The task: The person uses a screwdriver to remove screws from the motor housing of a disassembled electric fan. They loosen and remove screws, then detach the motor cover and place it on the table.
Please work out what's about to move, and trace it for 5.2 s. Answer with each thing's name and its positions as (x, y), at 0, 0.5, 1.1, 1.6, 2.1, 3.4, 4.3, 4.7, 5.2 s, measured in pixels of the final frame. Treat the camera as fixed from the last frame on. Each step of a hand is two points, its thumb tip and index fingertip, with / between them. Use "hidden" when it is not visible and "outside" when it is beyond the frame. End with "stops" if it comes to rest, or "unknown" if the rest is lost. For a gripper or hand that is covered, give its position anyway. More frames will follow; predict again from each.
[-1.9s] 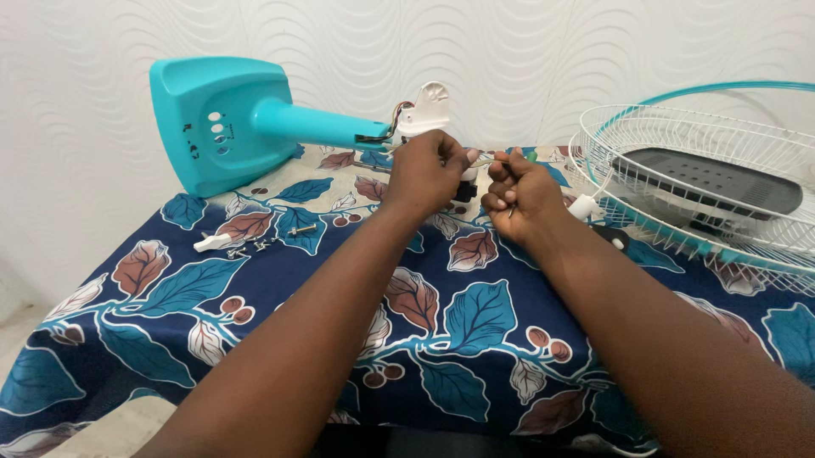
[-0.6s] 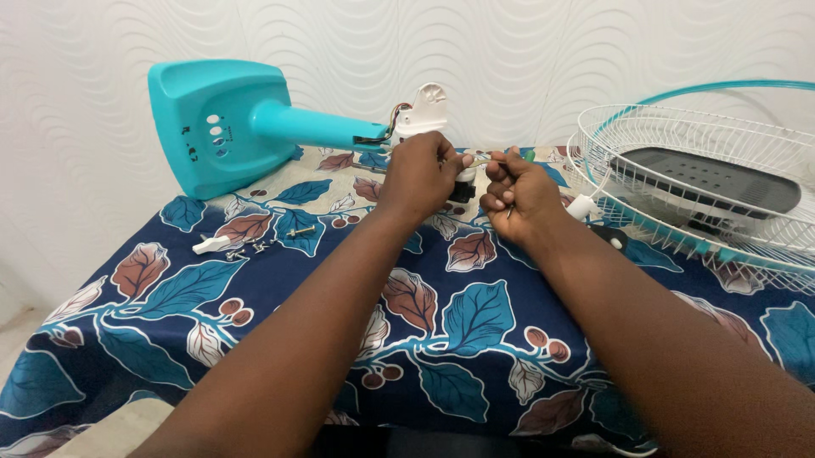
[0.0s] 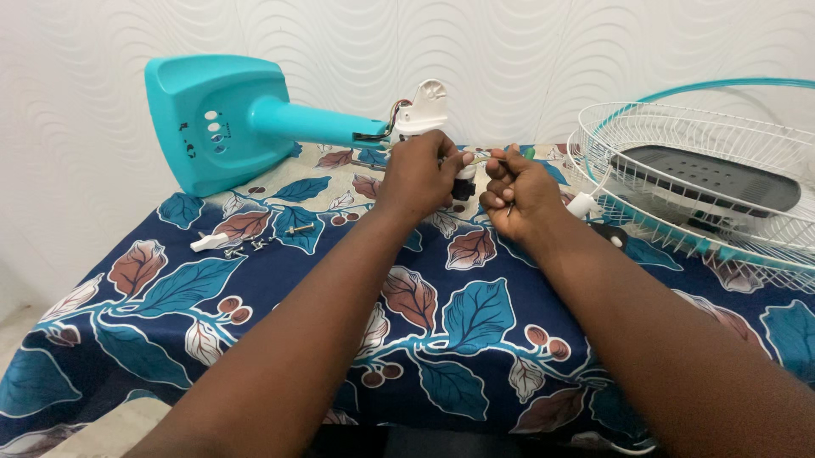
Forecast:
green-handled screwdriver: (513, 196) (520, 175) (522, 182) (510, 178) (520, 146) (502, 122) (497, 127) stops
flat metal link arm: (483, 159) (482, 159) (489, 167) (471, 188) (455, 200) (464, 209) stops
left hand: (468, 154)/(453, 163) (464, 158)/(457, 154) (481, 169)/(468, 160) (467, 166)/(454, 155) (457, 168)/(453, 160) (469, 176)/(466, 167) stops
right hand: (514, 145)/(498, 155) (513, 144)/(498, 153) (520, 144)/(497, 161) (506, 141)/(479, 167) (499, 134)/(499, 140) (481, 130)/(484, 132) (464, 141)/(532, 73) (498, 121)/(522, 75) (502, 112)/(514, 76)

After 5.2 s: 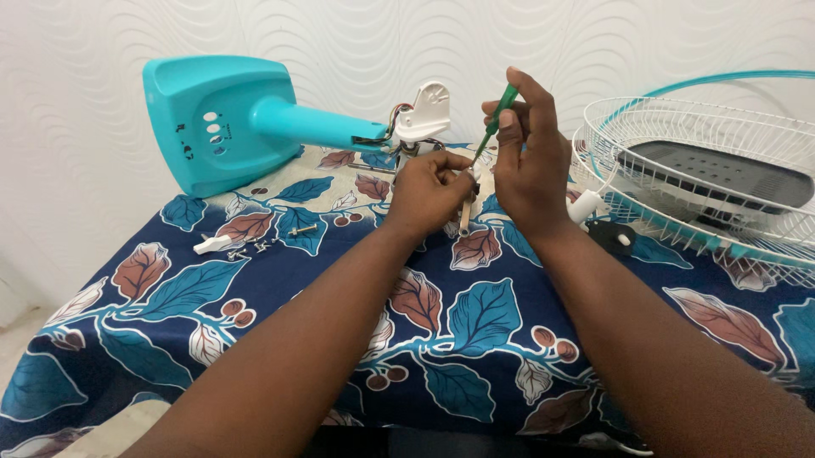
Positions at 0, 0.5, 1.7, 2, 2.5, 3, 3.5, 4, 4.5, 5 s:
flat metal link arm: (465, 210) (465, 209) (465, 208) (475, 204) (476, 205) (489, 201) stops
left hand: (471, 176)/(468, 168) (471, 178)/(468, 170) (471, 176)/(468, 167) (477, 175)/(471, 166) (477, 178)/(472, 166) (490, 179)/(471, 167) stops
right hand: (503, 112)/(515, 75) (498, 97)/(502, 63) (475, 127)/(511, 77) (477, 130)/(518, 71) (484, 123)/(512, 72) (491, 119)/(510, 69) (490, 121)/(510, 72) (491, 125)/(514, 73) (497, 132)/(514, 75) (491, 130)/(518, 75)

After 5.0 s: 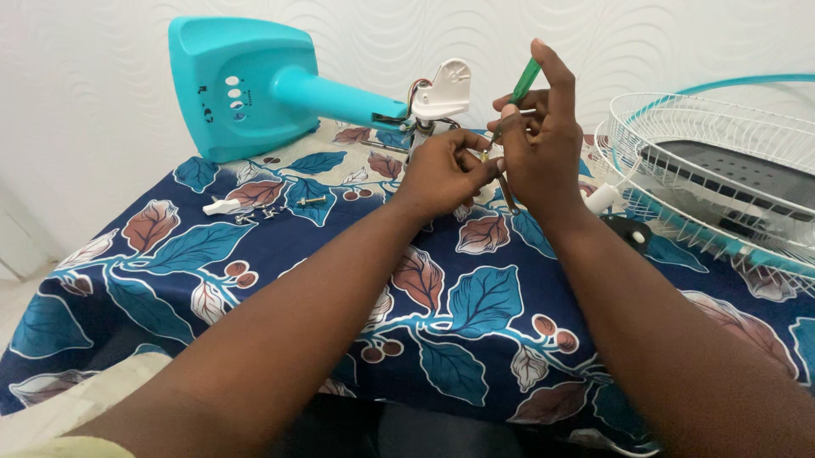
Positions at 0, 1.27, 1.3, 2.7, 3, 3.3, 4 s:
right hand: (511, 111)/(544, 53) (495, 110)/(525, 45) (496, 110)/(527, 47) (512, 101)/(540, 57) (508, 104)/(533, 55) (501, 105)/(509, 101) (506, 102)/(509, 98)

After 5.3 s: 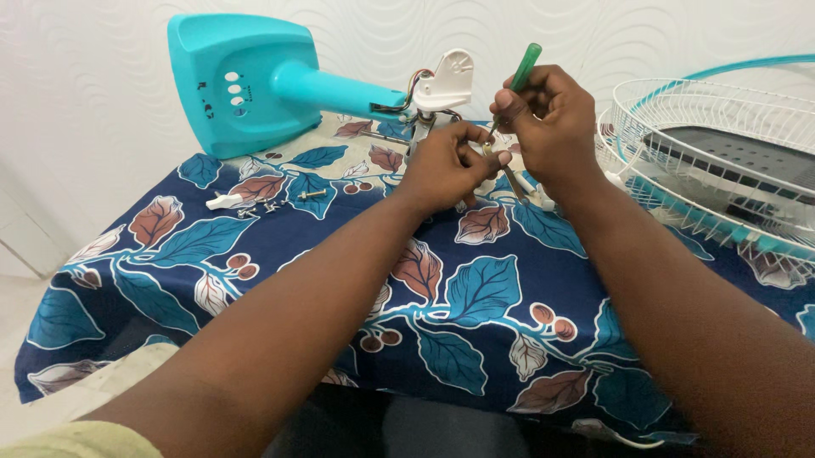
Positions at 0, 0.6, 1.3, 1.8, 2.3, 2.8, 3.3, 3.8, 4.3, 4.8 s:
green-handled screwdriver: (513, 90) (511, 88) (512, 93) (510, 93) (511, 88) (511, 92) (514, 86) (511, 86) (507, 86) (489, 87)
flat metal link arm: (512, 179) (511, 176) (514, 176) (507, 160) (511, 152) (506, 147) stops
left hand: (506, 160)/(489, 145) (505, 157)/(487, 143) (509, 157)/(489, 148) (510, 157)/(488, 146) (506, 156)/(486, 142) (506, 154)/(486, 144) (506, 153)/(487, 143) (503, 153)/(486, 143) (502, 156)/(485, 147) (466, 103)/(461, 93)
right hand: (502, 93)/(508, 89) (503, 94)/(502, 83) (493, 99)/(516, 103) (492, 99)/(507, 100) (497, 95)/(511, 81) (490, 103)/(523, 45) (502, 95)/(538, 34) (510, 95)/(537, 35) (502, 97)/(508, 65) (486, 118)/(488, 102)

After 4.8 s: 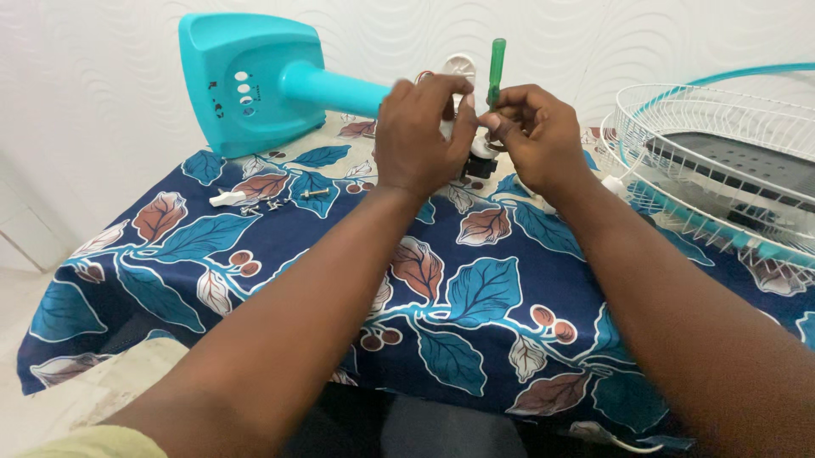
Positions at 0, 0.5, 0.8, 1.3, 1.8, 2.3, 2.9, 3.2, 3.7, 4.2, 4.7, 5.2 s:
left hand: (469, 105)/(464, 95) (517, 68)/(489, 70) (512, 69)/(489, 74) (501, 66)/(495, 71) (503, 68)/(506, 24) (508, 68)/(497, 32) (510, 62)/(498, 28) (511, 62)/(499, 27) (511, 62)/(501, 27) (514, 65)/(505, 29) (510, 53)/(497, 35) (510, 52)/(505, 42)
right hand: (489, 120)/(492, 104) (487, 132)/(491, 115) (479, 164)/(492, 141) (482, 161)/(494, 145) stops

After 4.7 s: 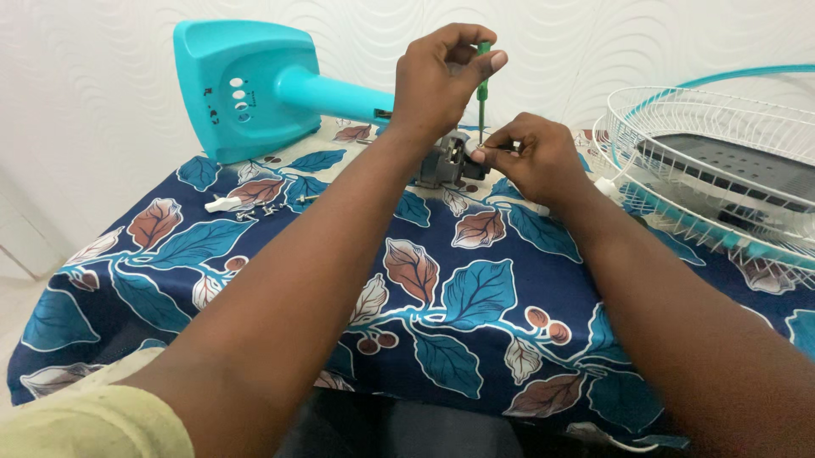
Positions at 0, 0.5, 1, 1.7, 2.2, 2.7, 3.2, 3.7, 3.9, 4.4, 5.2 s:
flat metal link arm: (502, 150) (502, 150) (501, 151) (501, 150) (500, 149) (501, 149) (503, 151) (504, 151) (504, 151) (499, 145) (487, 158)
left hand: (503, 58)/(490, 40) (502, 57)/(498, 47) (497, 59)/(501, 48) (499, 58)/(497, 48) (504, 59)/(490, 48) (504, 58)/(492, 49) (507, 61)/(496, 59) (501, 59)/(497, 66) (501, 56)/(496, 68) (493, 44)/(483, 46) (491, 52)/(476, 55)
right hand: (475, 160)/(488, 151) (478, 161)/(489, 152) (478, 162)/(487, 154) (476, 160)/(488, 150) (475, 158)/(489, 150) (476, 159)/(489, 151) (478, 159)/(489, 150) (479, 160)/(490, 151) (478, 160)/(490, 151) (477, 152)/(490, 144) (493, 145)/(492, 130)

